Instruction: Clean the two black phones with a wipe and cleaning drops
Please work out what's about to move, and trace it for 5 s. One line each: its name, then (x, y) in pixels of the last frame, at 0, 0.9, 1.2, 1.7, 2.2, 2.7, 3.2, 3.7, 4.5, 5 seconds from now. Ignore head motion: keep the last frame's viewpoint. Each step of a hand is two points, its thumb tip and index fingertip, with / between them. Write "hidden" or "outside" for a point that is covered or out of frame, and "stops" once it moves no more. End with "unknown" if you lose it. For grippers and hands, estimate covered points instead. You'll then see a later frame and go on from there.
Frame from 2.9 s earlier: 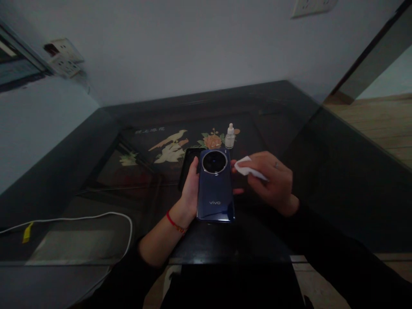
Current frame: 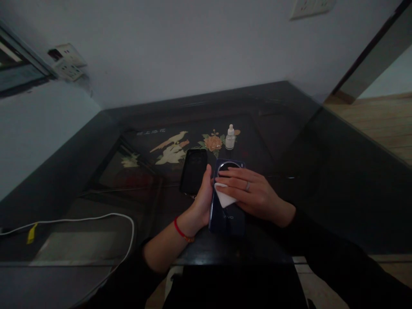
dark blue vivo smartphone: (228, 204) (224, 196) (223, 196) (224, 193) (226, 196) (223, 193) (221, 189) (220, 188) (229, 189) (240, 177)
white folded wipe: (224, 196) (226, 194) (228, 193) (236, 176) (229, 176) (234, 178) (277, 140) (263, 160) (267, 161) (267, 161)
left hand: (212, 167)/(235, 169) (207, 165)/(232, 165) (206, 165)/(231, 165) (206, 164)/(233, 165) (212, 167)/(236, 172) (207, 165)/(231, 167) (203, 161)/(233, 163) (205, 161)/(230, 164) (215, 165)/(218, 156) (191, 161)/(188, 152)
right hand: (231, 188)/(217, 187) (233, 188)/(220, 185) (235, 186)/(222, 183) (240, 177)/(227, 172) (234, 177)/(221, 172) (237, 181)/(224, 175) (277, 142)/(267, 137) (261, 164)/(258, 164) (227, 184)/(238, 180) (242, 165)/(252, 165)

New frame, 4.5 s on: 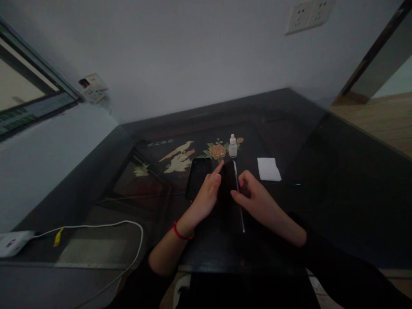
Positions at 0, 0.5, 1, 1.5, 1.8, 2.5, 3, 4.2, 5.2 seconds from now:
dark blue vivo smartphone: (232, 196) (243, 184) (243, 184) (242, 183) (238, 185) (233, 189) (232, 191) (220, 180) (235, 194)
black phone case: (198, 177) (202, 179) (206, 182) (221, 189) (220, 186) (230, 191) (232, 192) (220, 180) (235, 195)
left hand: (218, 173)/(221, 164) (197, 169)/(194, 161) (200, 172)/(203, 169) (220, 175)/(223, 170) (222, 178)/(224, 168) (231, 184)/(226, 171) (236, 185)/(228, 172) (221, 174)/(213, 164) (237, 187)/(231, 168)
right hand: (230, 191)/(240, 187) (244, 173)/(254, 172) (243, 173)/(255, 172) (244, 173)/(254, 172) (242, 177)/(250, 176) (238, 182)/(243, 180) (237, 183)/(243, 181) (233, 194)/(228, 187) (248, 166)/(242, 169)

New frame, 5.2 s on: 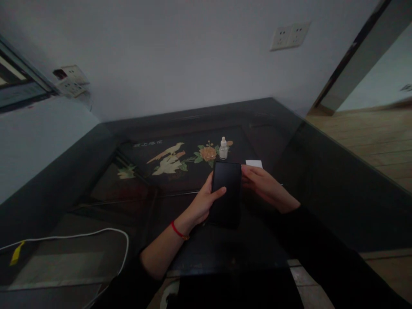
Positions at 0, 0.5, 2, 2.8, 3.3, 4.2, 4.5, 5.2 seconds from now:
dark blue vivo smartphone: (226, 194) (230, 195) (224, 180) stops
black phone case: (226, 195) (230, 196) (224, 181) stops
white folded wipe: (254, 165) (254, 165) (254, 165) (254, 165) (257, 168) (243, 172) stops
left hand: (228, 187)/(222, 169) (232, 190)/(224, 169) (221, 174)/(211, 162) (223, 178)/(224, 166) (215, 180)/(216, 167) (212, 185)/(216, 172) (213, 184)/(216, 171) (192, 170)/(192, 171)
right hand: (238, 167)/(232, 170) (240, 167)/(236, 172) (231, 178)/(229, 166) (233, 176)/(229, 166) (255, 164)/(253, 158) (243, 173)/(240, 164) (249, 166)/(247, 160) (268, 152)/(272, 164)

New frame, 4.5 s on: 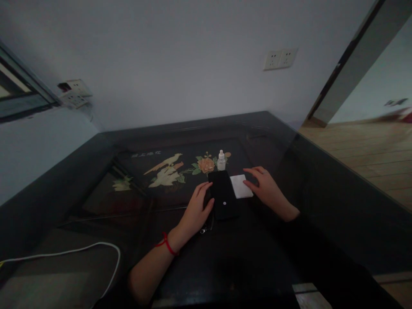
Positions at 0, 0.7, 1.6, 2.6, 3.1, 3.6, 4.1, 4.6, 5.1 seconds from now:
left hand: (211, 198)/(214, 184) (190, 184)/(190, 185) (211, 198)/(203, 178) (211, 197)/(206, 178) (213, 197)/(206, 179) (212, 205)/(210, 184) (208, 195)/(208, 185) (211, 187)/(208, 181) (211, 191)/(210, 182)
right hand: (247, 179)/(244, 173) (265, 166)/(270, 178) (237, 193)/(233, 186) (238, 192)/(233, 187) (237, 194)/(231, 190) (237, 194)/(233, 192) (236, 193)/(230, 186) (235, 186)/(231, 181) (238, 189)/(232, 179)

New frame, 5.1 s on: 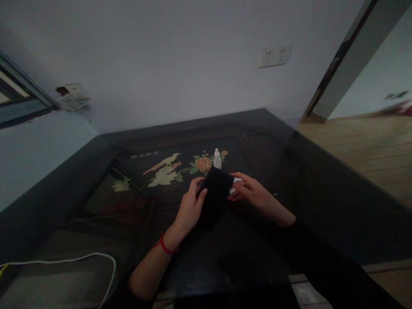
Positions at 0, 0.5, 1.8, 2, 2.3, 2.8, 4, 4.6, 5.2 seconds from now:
dark blue vivo smartphone: (212, 196) (215, 202) (211, 207) (212, 213) (212, 216) (211, 219) (208, 233) (211, 225) (227, 217)
black phone case: (212, 197) (215, 203) (211, 208) (212, 214) (212, 217) (211, 220) (209, 233) (211, 227) (227, 218)
left hand: (207, 189)/(206, 180) (209, 192)/(210, 185) (207, 192)/(209, 200) (210, 196)/(214, 201) (210, 198)/(212, 206) (210, 201)/(207, 210) (217, 219)/(214, 224) (216, 209)/(219, 204) (238, 234)/(237, 192)
right hand: (233, 186)/(227, 177) (236, 194)/(225, 190) (237, 206)/(223, 197) (237, 209)/(222, 200) (239, 215)/(222, 202) (237, 218)/(222, 204) (237, 226)/(220, 216) (236, 214)/(220, 206) (235, 207)/(223, 204)

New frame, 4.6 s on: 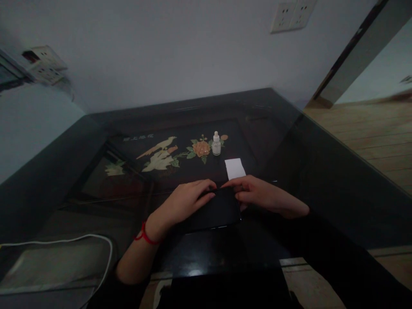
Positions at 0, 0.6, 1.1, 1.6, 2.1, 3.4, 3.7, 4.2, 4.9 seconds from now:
dark blue vivo smartphone: (209, 211) (225, 203) (218, 199) (219, 202) (216, 204) (208, 184) (205, 180) (205, 179) (202, 183)
black phone case: (209, 213) (225, 205) (218, 201) (219, 204) (216, 206) (202, 182) (200, 175) (195, 172) (186, 170)
left hand: (214, 196)/(217, 190) (236, 221)/(238, 179) (213, 217)/(213, 180) (200, 214)/(209, 185) (198, 213)/(207, 187) (195, 181)/(214, 181) (195, 179)/(210, 168) (191, 174)/(203, 165) (184, 163)/(198, 164)
right hand: (235, 201)/(218, 193) (234, 194)/(221, 191) (236, 192)/(226, 189) (239, 195)/(227, 189) (239, 200)/(222, 189) (222, 176)/(208, 155) (213, 167)/(201, 149) (199, 180)/(210, 161) (217, 165)/(216, 158)

